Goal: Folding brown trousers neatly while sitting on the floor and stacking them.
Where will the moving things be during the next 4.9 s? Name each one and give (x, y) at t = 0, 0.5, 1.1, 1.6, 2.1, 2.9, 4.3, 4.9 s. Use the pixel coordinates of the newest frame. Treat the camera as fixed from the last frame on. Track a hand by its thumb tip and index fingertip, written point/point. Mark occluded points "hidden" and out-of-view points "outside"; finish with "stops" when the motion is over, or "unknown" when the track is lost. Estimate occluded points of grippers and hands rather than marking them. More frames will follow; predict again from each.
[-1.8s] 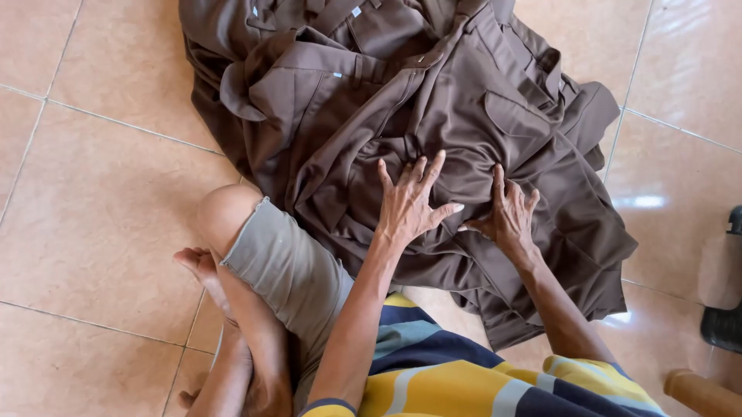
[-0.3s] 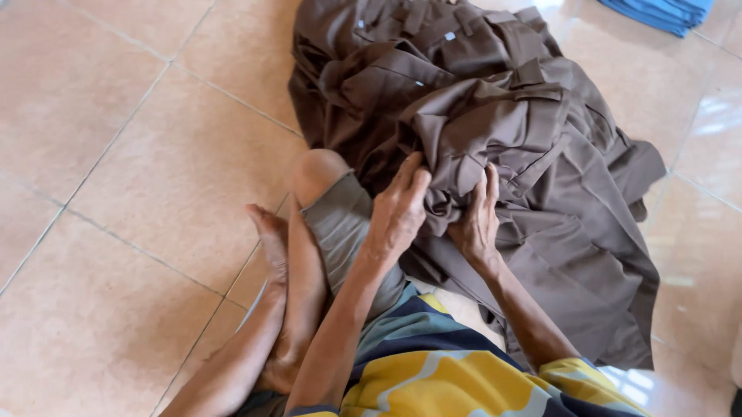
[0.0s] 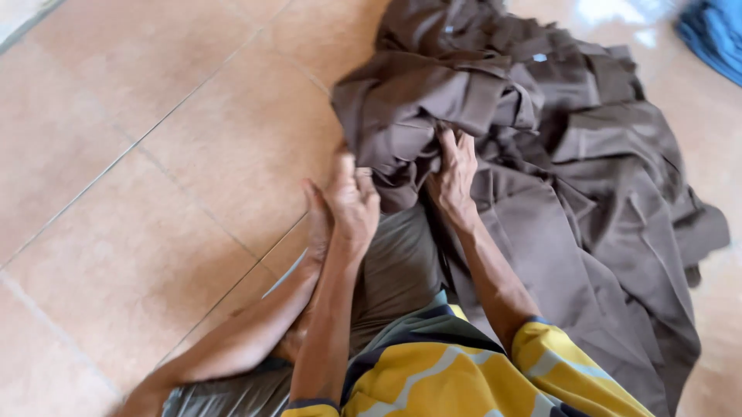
brown trousers: (423, 122) (193, 204) (198, 234) (138, 259) (177, 227) (201, 209) (184, 237) (182, 240)
left hand: (364, 166)/(367, 150) (160, 276)/(156, 269) (207, 269)/(194, 287) (153, 318)/(132, 344) (242, 269)/(238, 262) (216, 247)/(217, 240) (196, 276)/(191, 275) (232, 262)/(194, 242)
right hand: (421, 155)/(431, 130) (242, 225)/(192, 203) (307, 212)/(316, 200) (158, 262)/(177, 269) (181, 210)/(201, 191) (254, 194)/(250, 162) (239, 249)/(240, 247) (240, 224)/(226, 203)

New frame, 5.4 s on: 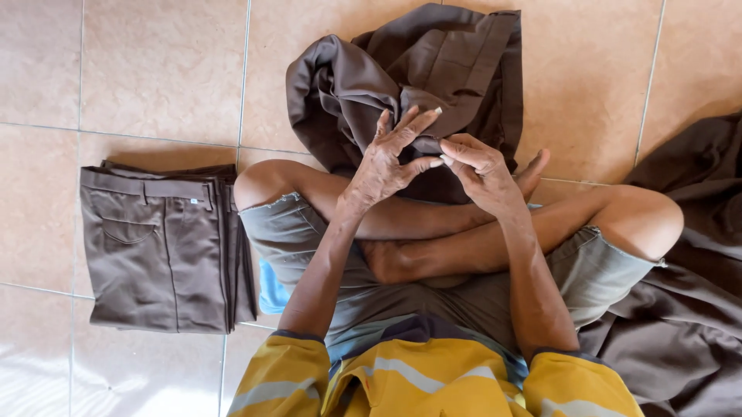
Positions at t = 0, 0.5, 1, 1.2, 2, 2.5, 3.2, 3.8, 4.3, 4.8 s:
brown trousers: (406, 90) (405, 98) (404, 110) (403, 110) (406, 97) (419, 91) (391, 108) (380, 109) (363, 104) (423, 75)
left hand: (443, 167)/(438, 115) (423, 167)/(424, 157) (320, 118)/(327, 118) (305, 123)/(314, 126) (450, 136)/(454, 123) (403, 113)/(404, 103) (422, 135)/(433, 126) (420, 147)/(441, 134) (433, 113)/(422, 115) (377, 63)/(373, 76)
right hand: (449, 158)/(430, 141) (438, 159)/(428, 145) (481, 126)/(479, 120) (464, 174)/(482, 142) (485, 131)/(491, 128) (497, 153)/(491, 148) (470, 170)/(479, 160) (442, 151)/(453, 151) (381, 206)/(371, 181) (426, 142)/(431, 135)

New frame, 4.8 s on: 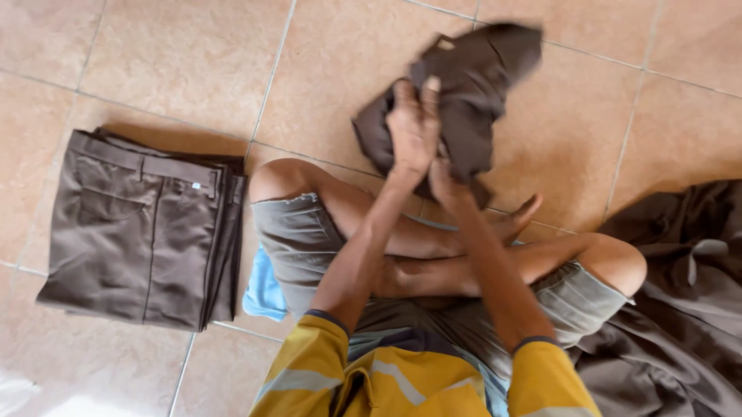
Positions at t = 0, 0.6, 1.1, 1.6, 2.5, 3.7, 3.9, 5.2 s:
brown trousers: (450, 107) (438, 96) (438, 118) (438, 133) (435, 130) (416, 119) (443, 94) (436, 104)
left hand: (429, 85)/(419, 96) (277, 101)/(266, 117) (261, 106)/(260, 111) (263, 109)/(254, 119) (273, 102)/(224, 118) (298, 88)/(308, 72) (305, 83)/(313, 64) (347, 143)/(351, 147)
right hand: (432, 169)/(437, 163) (505, 189)/(495, 174) (519, 173)/(507, 140) (517, 187)/(529, 157) (514, 170)/(502, 162) (553, 154)/(551, 141) (611, 154)/(608, 157) (542, 179)/(543, 168)

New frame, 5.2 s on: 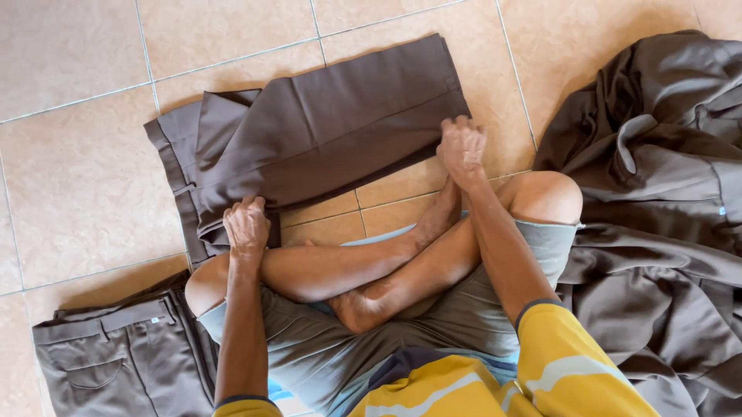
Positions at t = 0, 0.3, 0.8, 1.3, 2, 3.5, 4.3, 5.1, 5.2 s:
brown trousers: (313, 133) (314, 138) (284, 152) (293, 151) (297, 153) (286, 155) stops
left hand: (255, 211)/(261, 212) (292, 217)/(292, 189) (280, 213)/(272, 189) (288, 213)/(277, 188) (288, 206)/(274, 180) (288, 193)/(262, 173) (293, 200)/(269, 176) stops
right hand: (450, 141)/(446, 131) (467, 134)/(472, 122) (441, 128)/(452, 121) (453, 123)/(470, 122) (460, 114)/(470, 118) (431, 130)/(444, 126) (442, 110)/(466, 95) (393, 123)/(397, 117) (421, 114)/(435, 100)

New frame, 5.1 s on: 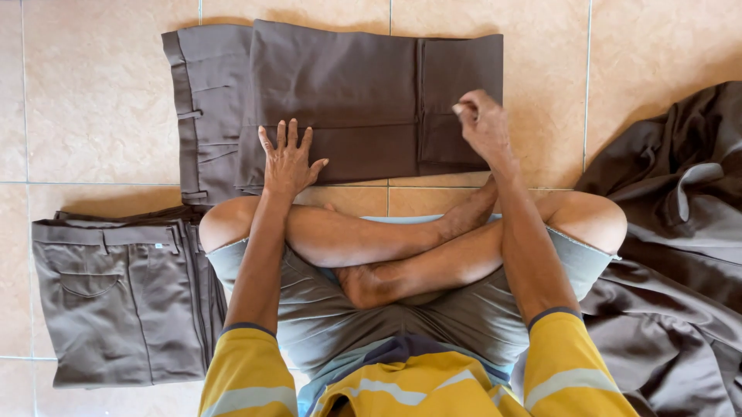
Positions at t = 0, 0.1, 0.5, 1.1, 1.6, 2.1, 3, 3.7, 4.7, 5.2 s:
brown trousers: (336, 110) (337, 110) (344, 109) (336, 104) (315, 106) (318, 109) (344, 107) (339, 109) (314, 109) (304, 93)
left hand: (327, 162)/(310, 130) (326, 162)/(309, 130) (328, 162)/(312, 131) (445, 122)/(437, 130) (300, 138)/(295, 137) (319, 137)/(311, 136) (344, 131)/(329, 112) (349, 140)/(344, 138) (382, 154)/(383, 145) (380, 170)/(382, 159)
right hand: (453, 106)/(459, 101) (483, 104)/(502, 92) (464, 116)/(491, 105) (444, 137)/(443, 131) (441, 128)/(442, 128) (446, 128)/(454, 121) (516, 109)/(526, 111) (493, 117)/(510, 121) (372, 28)/(392, 30) (373, 101)/(392, 99)

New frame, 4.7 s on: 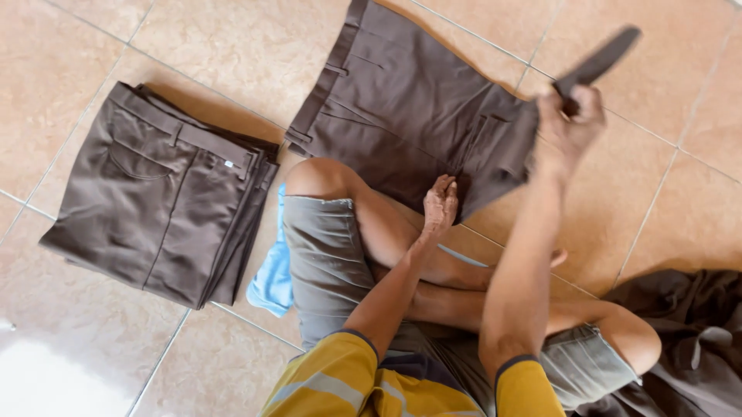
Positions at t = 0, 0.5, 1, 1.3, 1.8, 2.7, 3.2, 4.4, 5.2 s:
brown trousers: (429, 122) (404, 103) (451, 136) (453, 140) (443, 136) (455, 137) stops
left hand: (450, 188)/(453, 180) (426, 200)/(433, 191) (431, 173)/(422, 170) (387, 145)/(375, 140) (362, 142)/(351, 146) (435, 150)/(412, 124) (432, 152)/(409, 125) (391, 144)/(373, 141) (391, 137)/(384, 130)
right hand: (544, 88)/(557, 98) (468, 141)/(480, 148) (528, 190)/(524, 191) (519, 189)/(515, 193) (491, 189)/(502, 193) (512, 117)/(531, 99) (483, 162)/(511, 142) (515, 197)/(526, 200) (486, 193)/(506, 176)

